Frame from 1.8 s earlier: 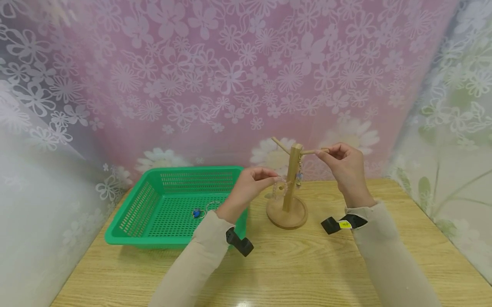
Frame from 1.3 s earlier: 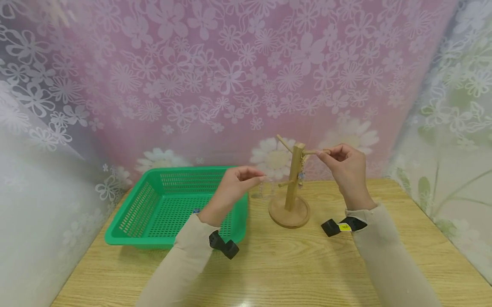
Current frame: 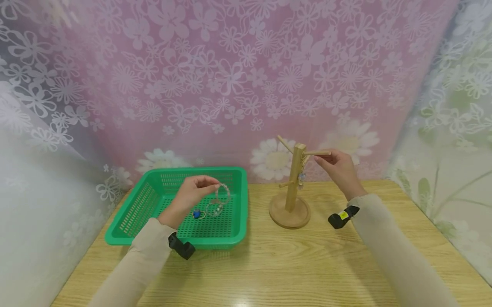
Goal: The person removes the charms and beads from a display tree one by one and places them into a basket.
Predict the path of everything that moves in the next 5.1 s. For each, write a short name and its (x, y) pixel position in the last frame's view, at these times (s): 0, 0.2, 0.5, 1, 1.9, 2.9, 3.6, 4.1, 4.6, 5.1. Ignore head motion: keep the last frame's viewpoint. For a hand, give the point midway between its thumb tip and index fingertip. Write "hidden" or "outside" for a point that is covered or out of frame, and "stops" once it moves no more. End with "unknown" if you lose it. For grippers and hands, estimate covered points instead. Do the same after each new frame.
wooden display tree: (293, 190) (293, 190) (293, 191) (293, 193) (292, 201) (290, 205) stops
pale bead bracelet: (221, 194) (218, 192) (214, 189) (210, 188) (203, 191) (208, 205) stops
left hand: (226, 185) (223, 184) (218, 180) (215, 178) (207, 182) (211, 182) (240, 178) (259, 185) (281, 194) (292, 195)
right hand: (319, 156) (314, 156) (313, 156) (313, 160) (321, 176) (321, 186) stops

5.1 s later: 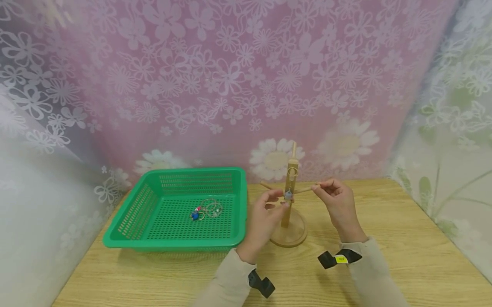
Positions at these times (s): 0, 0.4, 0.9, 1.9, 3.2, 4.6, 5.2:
small figurine charm keychain: (288, 195) (289, 195) (289, 196) (291, 192) (291, 188) (255, 186) (234, 178)
left hand: (291, 196) (292, 201) (293, 203) (291, 202) (292, 201) (257, 198) (236, 188)

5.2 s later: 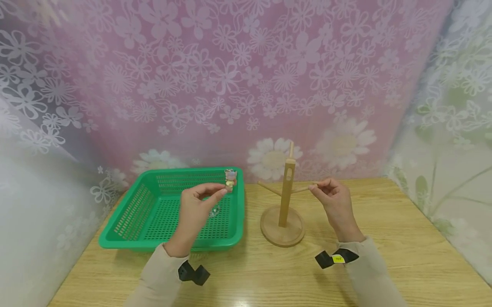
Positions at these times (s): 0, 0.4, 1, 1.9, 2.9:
small figurine charm keychain: (231, 177) (222, 173) (209, 167) (209, 181) (194, 220)
left hand: (233, 188) (223, 182) (210, 174) (210, 184) (208, 189)

